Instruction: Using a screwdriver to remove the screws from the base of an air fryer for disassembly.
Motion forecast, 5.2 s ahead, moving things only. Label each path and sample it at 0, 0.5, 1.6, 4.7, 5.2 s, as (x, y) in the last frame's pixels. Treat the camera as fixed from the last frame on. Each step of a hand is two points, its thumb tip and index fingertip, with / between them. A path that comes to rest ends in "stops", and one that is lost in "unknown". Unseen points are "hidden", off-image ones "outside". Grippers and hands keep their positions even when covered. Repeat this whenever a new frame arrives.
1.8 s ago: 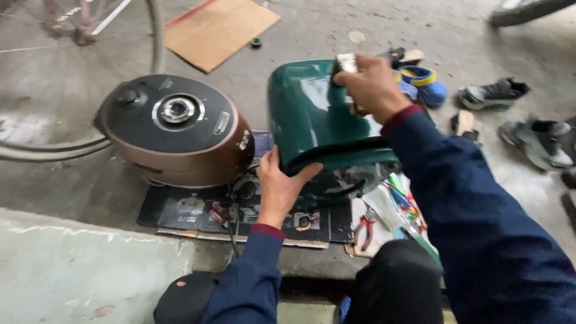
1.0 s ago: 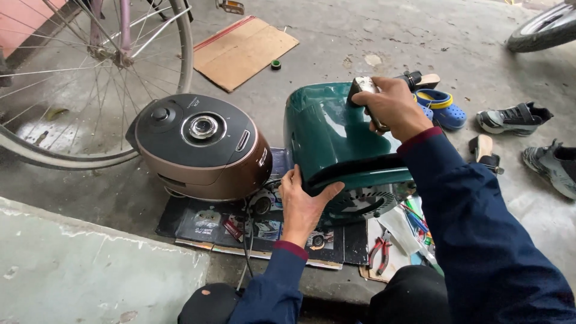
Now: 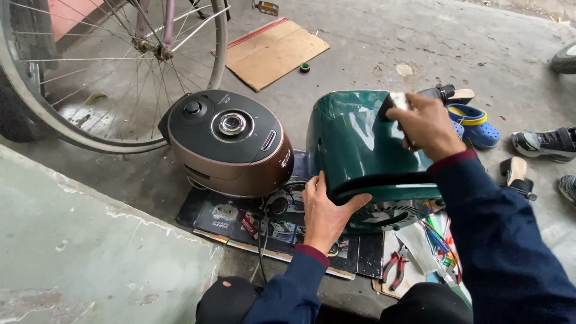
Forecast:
green air fryer body: (349, 155) (353, 150) (421, 213) (393, 178) (400, 180)
green air fryer basket with handle: (385, 148) (376, 160) (404, 282) hidden outside
left hand: (374, 196)/(321, 170) (368, 196)/(321, 173) (450, 178)/(417, 157) (361, 113)/(349, 114) (321, 193)/(321, 209)
right hand: (390, 113)/(401, 100) (383, 128)/(399, 111) (414, 291)/(437, 294) unknown

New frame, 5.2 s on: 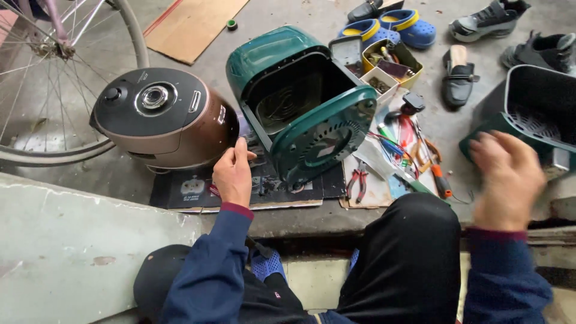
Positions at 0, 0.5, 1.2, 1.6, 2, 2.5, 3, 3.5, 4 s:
green air fryer body: (301, 106) (301, 106) (298, 109) (305, 94) (318, 99) (318, 109) (326, 105) (336, 111) (324, 98)
left hand: (243, 143)/(253, 158) (287, 200)/(294, 178) (311, 154)/(289, 136) (308, 117)/(304, 130) (266, 36)/(268, 68) (244, 60)/(250, 76) (237, 81)/(250, 75) (249, 91)/(256, 98) (261, 90)/(247, 85)
right hand: (486, 141)/(499, 134) (309, 192)/(296, 199) (391, 114)/(382, 121) (372, 137)/(368, 146) (398, 119)/(393, 140) (391, 112)/(391, 126) (416, 118)/(409, 130) (428, 134)/(422, 144) (414, 122)/(407, 135)

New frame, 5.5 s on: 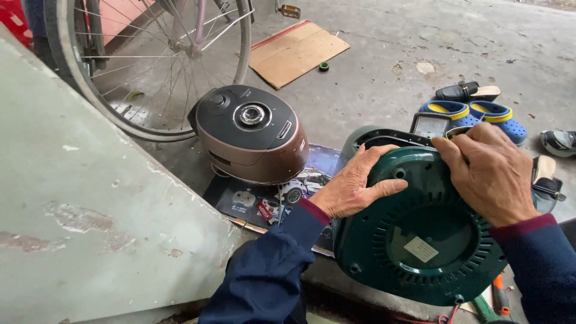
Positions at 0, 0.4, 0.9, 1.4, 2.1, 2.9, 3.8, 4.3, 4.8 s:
green air fryer body: (419, 216) (430, 217) (441, 214) (441, 213) (442, 217) (439, 217) (450, 200) (424, 172) (411, 161)
black power cord: (316, 214) (316, 214) (316, 214) (316, 214) (301, 219) (403, 314) (328, 147) stops
left hand: (401, 188)/(400, 152) (407, 192)/(402, 150) (333, 242)/(352, 237) (336, 241)/(360, 235) (292, 247)/(279, 238) (378, 292)/(380, 275) (322, 180)/(351, 170) (333, 188)/(336, 175) (355, 139)/(341, 130)
right hand: (442, 141)/(454, 155) (450, 138)/(460, 166) (469, 122)/(473, 148) (462, 120)/(466, 149) (481, 122)/(486, 158) (460, 120)/(463, 147) (528, 140)/(528, 156) (518, 138)/(506, 144) (479, 176)/(470, 179)

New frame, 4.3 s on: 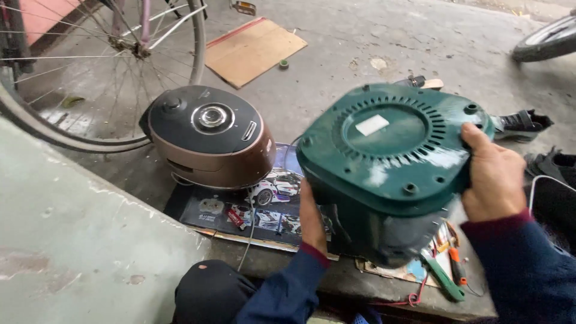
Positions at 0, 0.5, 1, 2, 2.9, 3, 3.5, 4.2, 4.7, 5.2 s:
green air fryer body: (392, 167) (378, 157) (402, 156) (409, 186) (411, 186) stops
left hand: (305, 190)/(306, 175) (323, 139)/(307, 129) (347, 132)/(328, 119) (365, 211)/(328, 169) (358, 206)/(326, 169) (357, 205)/(325, 169) (359, 208)/(328, 169) (359, 209)/(326, 171) stops
right hand: (473, 128)/(462, 134) (441, 167)/(433, 170) (446, 196)/(437, 194) (429, 250)/(419, 244) (427, 253)/(419, 243) (426, 253)/(419, 244) (422, 256)/(414, 250) stops

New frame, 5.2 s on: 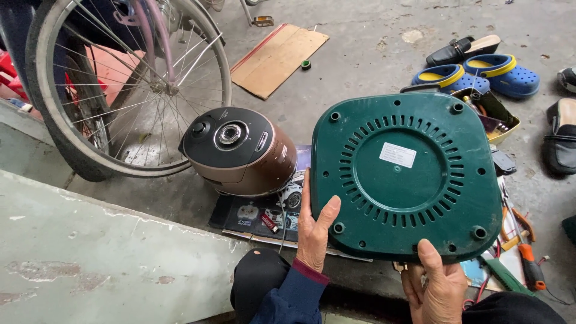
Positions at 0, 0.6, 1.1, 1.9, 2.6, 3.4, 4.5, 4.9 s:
green air fryer body: (403, 176) (404, 176) (400, 174) (398, 174) (383, 162) stops
small white cloth wad: hidden hidden hidden hidden (426, 149) (411, 135) (389, 121) (391, 100)
left hand: (336, 203)/(309, 169) (335, 202)/(311, 169) (333, 203)/(310, 168) (340, 185)/(318, 158) (335, 177)/(313, 150) (336, 177)/(312, 148) (336, 182)/(312, 153) (335, 184)/(312, 154)
right hand: (427, 244)/(423, 239) (427, 244)/(425, 238) (425, 246)/(418, 243) (455, 273)/(440, 258) (420, 171)/(416, 154) (420, 137)/(416, 127) (391, 120)/(396, 121) (388, 102)/(391, 98)

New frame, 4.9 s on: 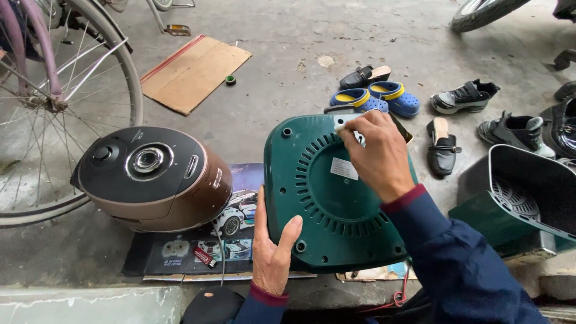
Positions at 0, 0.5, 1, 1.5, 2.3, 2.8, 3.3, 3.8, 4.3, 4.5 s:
green air fryer body: (340, 191) (342, 191) (343, 191) (353, 194) stops
small white cloth wad: (347, 131) (281, 156) (425, 150) (430, 182) stops
left hand: (296, 222)/(265, 186) (298, 223)/(265, 188) (296, 227)/(264, 187) (304, 234)/(273, 194) stops
right hand: (343, 133)/(345, 129) (283, 157)/(287, 158) (426, 154)/(426, 155) (430, 189)/(433, 185) stops

